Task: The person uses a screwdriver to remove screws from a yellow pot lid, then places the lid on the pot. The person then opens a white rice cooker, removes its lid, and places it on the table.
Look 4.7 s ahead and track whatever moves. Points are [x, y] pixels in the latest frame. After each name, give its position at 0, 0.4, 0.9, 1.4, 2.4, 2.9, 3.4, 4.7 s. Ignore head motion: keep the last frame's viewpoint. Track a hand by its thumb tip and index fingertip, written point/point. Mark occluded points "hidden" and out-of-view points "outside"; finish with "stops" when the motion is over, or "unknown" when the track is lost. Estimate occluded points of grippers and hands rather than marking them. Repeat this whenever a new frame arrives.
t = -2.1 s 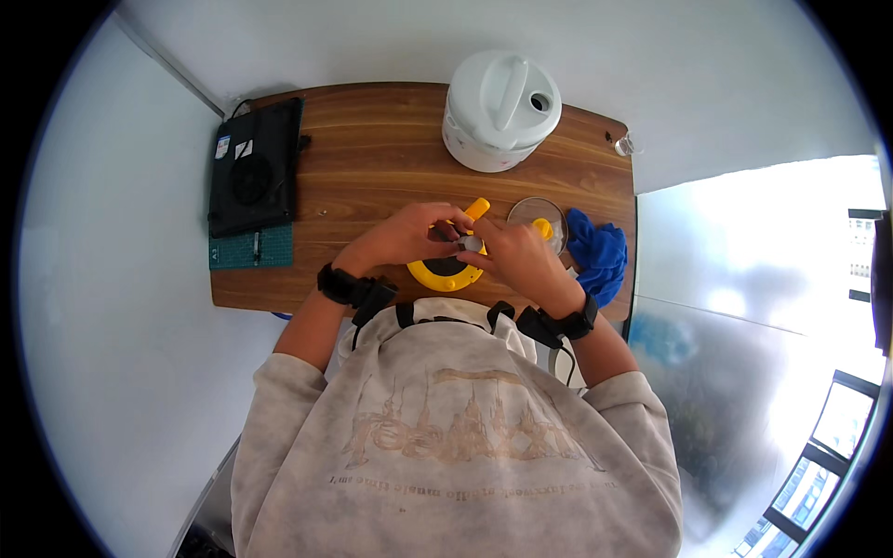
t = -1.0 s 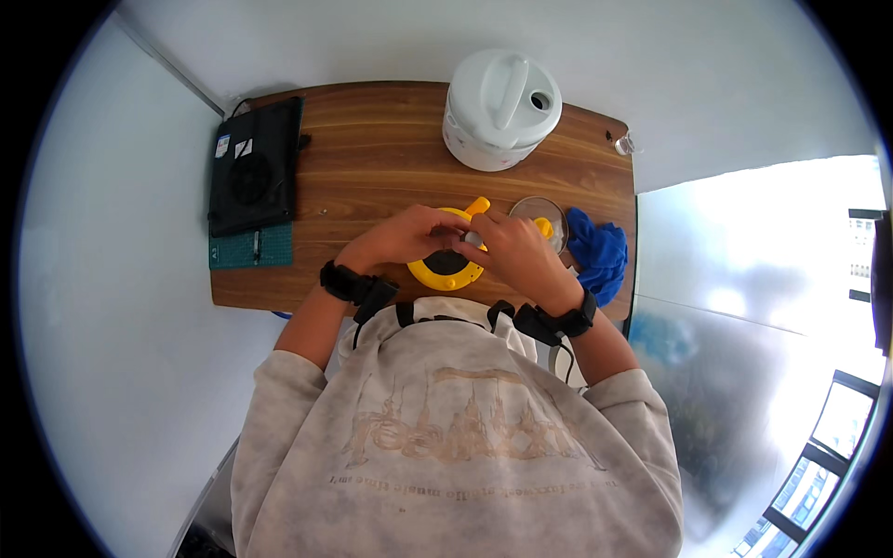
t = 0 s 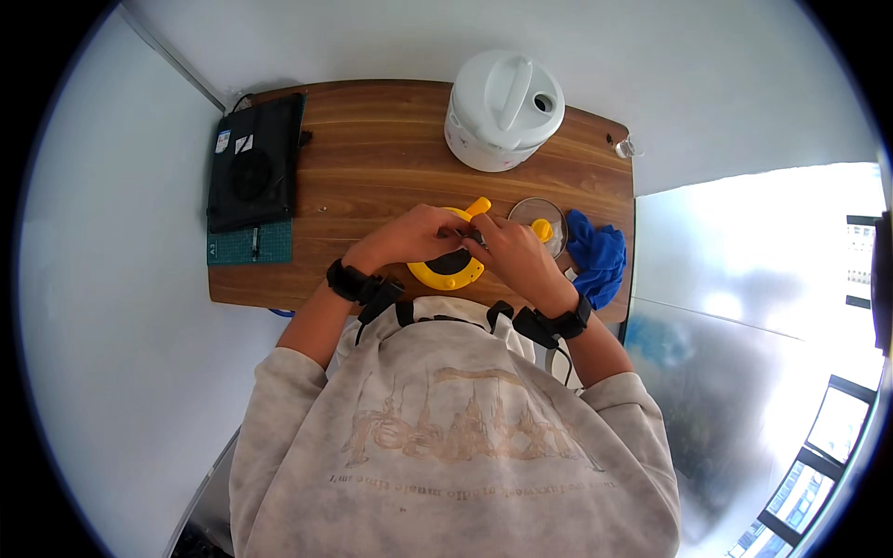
right hand: [468, 247]/[479, 229] [467, 247]/[478, 229] [466, 247]/[479, 230] [466, 250]/[478, 233] [459, 254]/[464, 230] [448, 245]/[473, 228] [463, 240]/[482, 225] [449, 248]/[470, 225]

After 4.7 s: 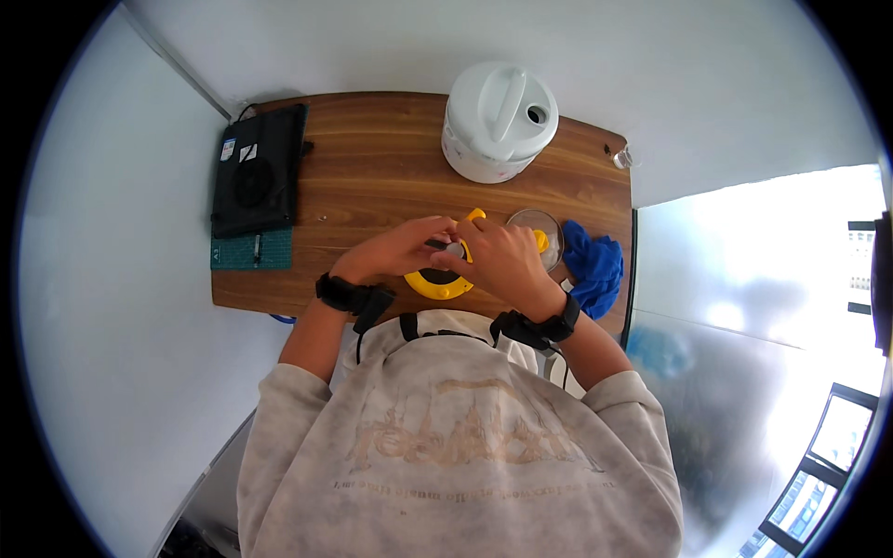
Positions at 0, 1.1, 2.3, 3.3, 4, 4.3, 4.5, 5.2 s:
screwdriver with gray-capped handle: [453, 251] [464, 250] [449, 261] [449, 251] [429, 256] [435, 254] [428, 260] [439, 258]
left hand: [446, 258]/[458, 240] [453, 260]/[469, 243] [447, 275]/[457, 261] [439, 268]/[437, 255] [427, 263]/[419, 255] [430, 262]/[427, 258] [435, 265]/[436, 260] [437, 262]/[436, 256]
right hand: [438, 258]/[460, 235] [457, 263]/[474, 244] [442, 264]/[475, 268] [453, 260]/[474, 256] [453, 269]/[456, 258] [450, 265]/[462, 263] [435, 267]/[451, 264] [450, 271]/[457, 259]

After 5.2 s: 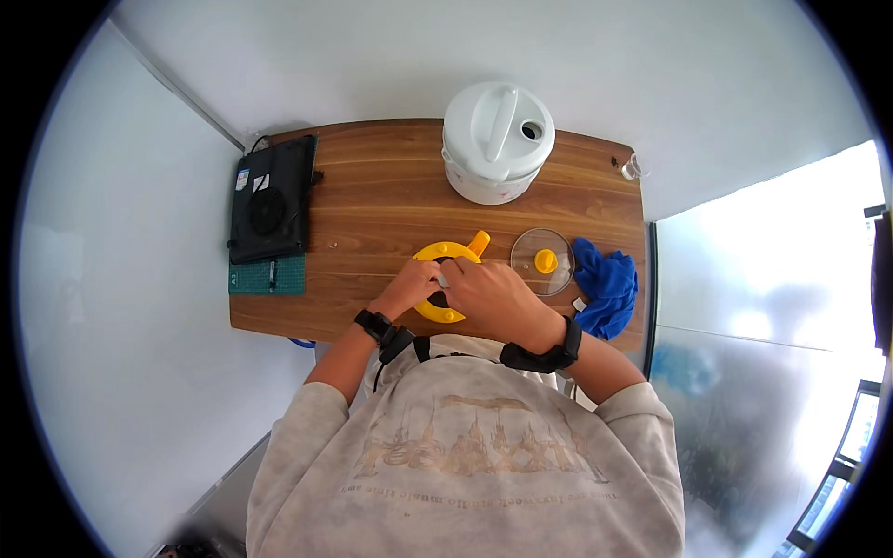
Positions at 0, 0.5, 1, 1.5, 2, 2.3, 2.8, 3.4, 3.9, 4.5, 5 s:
screwdriver with gray-capped handle: [442, 280] [446, 277] [438, 281] [438, 268] [443, 262] [446, 259] [448, 259] [447, 260] [447, 261] [445, 260] [439, 261]
right hand: [448, 293]/[454, 280] [437, 284]/[466, 280] [453, 294]/[443, 276] [429, 280]/[459, 273] [442, 269]/[454, 273] [443, 265]/[461, 270] [441, 262]/[466, 269] [438, 261]/[468, 270] [435, 262]/[466, 268] [429, 274]/[462, 260] [434, 278]/[453, 254]

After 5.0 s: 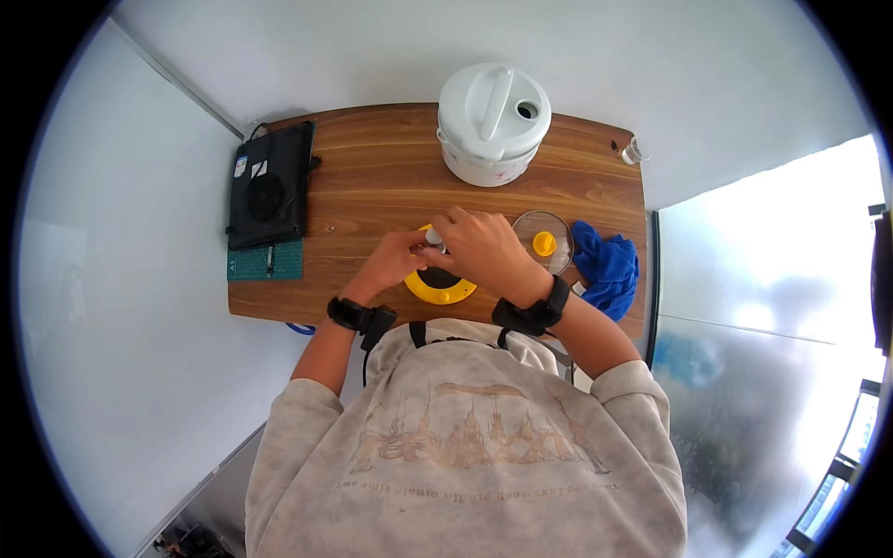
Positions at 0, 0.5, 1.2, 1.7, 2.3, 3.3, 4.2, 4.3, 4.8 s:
screwdriver with gray-capped handle: [434, 240] [430, 245] [430, 244] [434, 244] hidden [423, 256] [434, 247] stops
left hand: [431, 257]/[432, 250] [431, 253]/[439, 250] [435, 255]/[434, 249] [418, 273]/[428, 243] [432, 264]/[436, 249] [428, 262]/[429, 254] [440, 265]/[441, 257] stops
right hand: [428, 256]/[447, 232] [438, 252]/[433, 236] [438, 254]/[434, 236] [442, 254]/[444, 246] [419, 257]/[445, 259] [439, 260]/[433, 248] [429, 248]/[450, 243] stops

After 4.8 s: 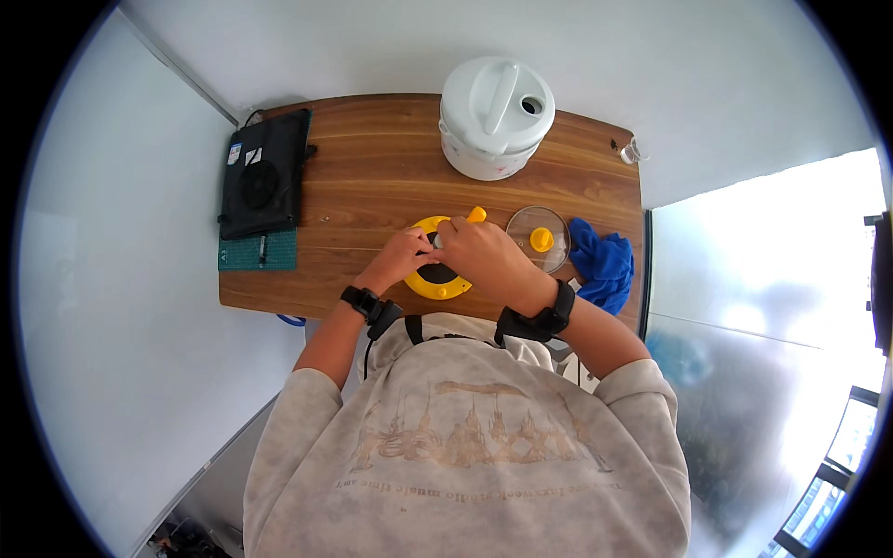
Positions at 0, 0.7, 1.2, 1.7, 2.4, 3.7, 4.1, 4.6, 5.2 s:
screwdriver with gray-capped handle: [438, 243] [439, 240] [440, 238] [449, 242] [446, 246] [446, 253] [442, 256] [433, 258] [452, 271]
right hand: [441, 254]/[451, 243] [431, 257]/[432, 245] [455, 248]/[451, 237] [434, 246]/[465, 240] [444, 258]/[447, 236] [450, 263]/[448, 242] [453, 265]/[441, 249] [424, 270]/[432, 247] [444, 278]/[457, 264]

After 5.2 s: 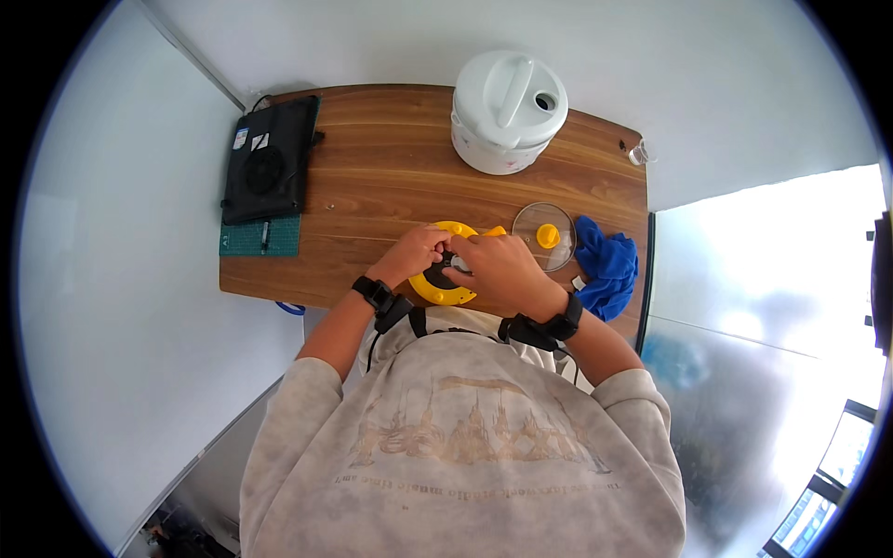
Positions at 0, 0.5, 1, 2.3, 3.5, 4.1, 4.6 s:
yellow pot with black interior: [446, 264] [445, 264] [447, 264] [423, 227] [430, 240] stops
screwdriver with gray-capped handle: [459, 264] [580, 233] [519, 255] [496, 252] [551, 231] [556, 216] [440, 238]
glass lid with yellow knob: [544, 237] [544, 237] [544, 237] [544, 237] [542, 236] [538, 224] [441, 237]
left hand: [437, 256]/[443, 249] [407, 226]/[406, 222] [410, 233]/[416, 268] [384, 244]/[384, 220] [388, 246]/[387, 234] [381, 241]/[383, 239] [379, 235]/[383, 240]
right hand: [451, 271]/[465, 256] [554, 235]/[561, 228] [497, 229]/[495, 240] [482, 264]/[484, 243] [541, 233]/[555, 234] [540, 223]/[553, 223] [443, 244]/[450, 231]

